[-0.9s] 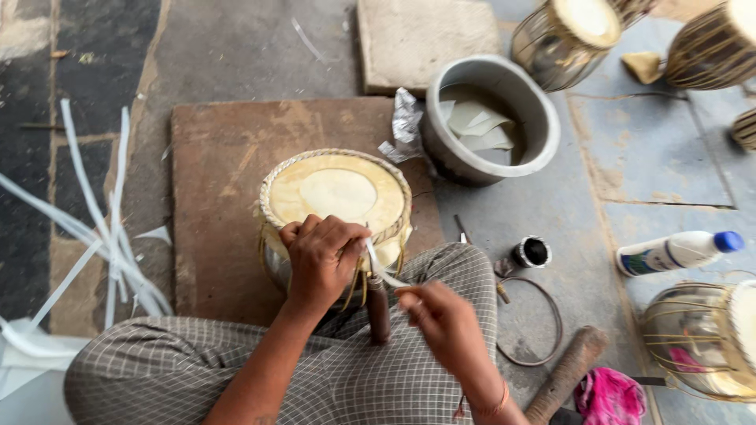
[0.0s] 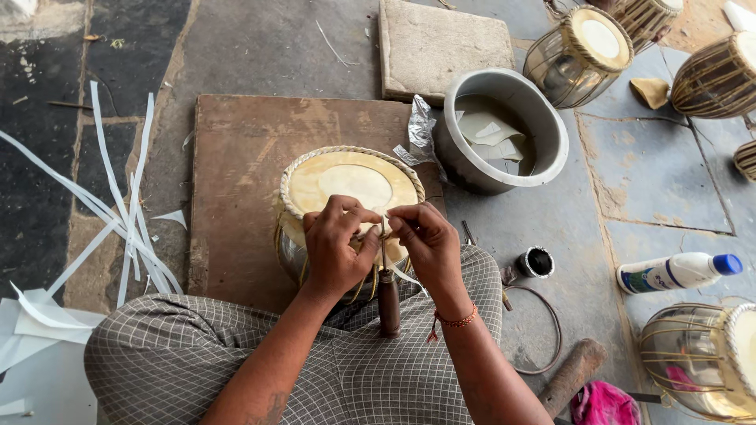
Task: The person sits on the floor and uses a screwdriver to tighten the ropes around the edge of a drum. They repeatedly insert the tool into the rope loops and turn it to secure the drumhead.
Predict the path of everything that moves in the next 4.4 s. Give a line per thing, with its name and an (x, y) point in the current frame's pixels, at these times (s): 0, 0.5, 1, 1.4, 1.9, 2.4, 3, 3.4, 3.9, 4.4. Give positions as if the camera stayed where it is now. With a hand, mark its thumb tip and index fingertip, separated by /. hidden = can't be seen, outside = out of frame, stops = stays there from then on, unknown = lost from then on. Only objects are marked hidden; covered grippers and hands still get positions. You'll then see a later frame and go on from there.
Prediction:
drum with braided rim: (351, 213) (352, 212) (352, 213) (352, 213) (346, 211) (335, 204) (349, 211) (358, 215) (351, 226) (352, 226)
wooden-handled screwdriver: (387, 295) (387, 295) (387, 295) (387, 295) (373, 290) (422, 329) (418, 263) (471, 297) (474, 218) (393, 235)
left hand: (380, 228)/(375, 220) (381, 218)/(368, 220) (377, 214)/(363, 216) (388, 226)/(376, 222) (383, 239)/(369, 210) (363, 217)/(356, 204) (386, 252)/(376, 232) (375, 291)/(370, 281) (360, 262)/(359, 251) (358, 268)/(361, 249)
right hand: (391, 223)/(391, 218) (394, 219)/(398, 221) (396, 221)/(398, 222) (390, 226)/(398, 227) (376, 302)/(382, 277) (409, 335)/(413, 325) (397, 261)/(407, 264) (462, 314)/(468, 284) (497, 190)/(514, 158) (388, 213)/(410, 182)

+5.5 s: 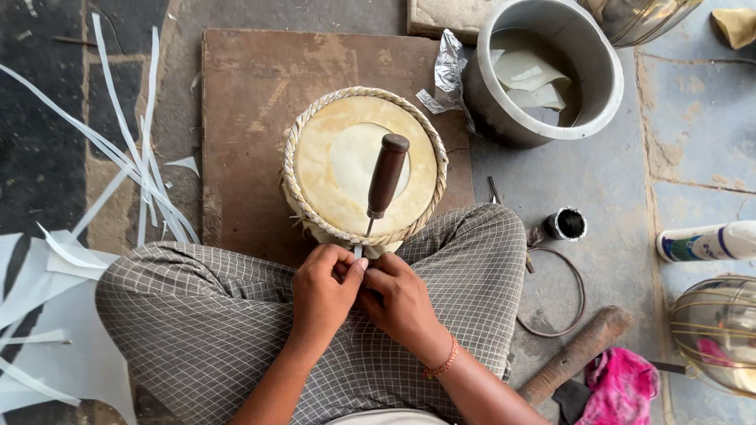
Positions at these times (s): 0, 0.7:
white lacing strip: (358, 254) (354, 274)

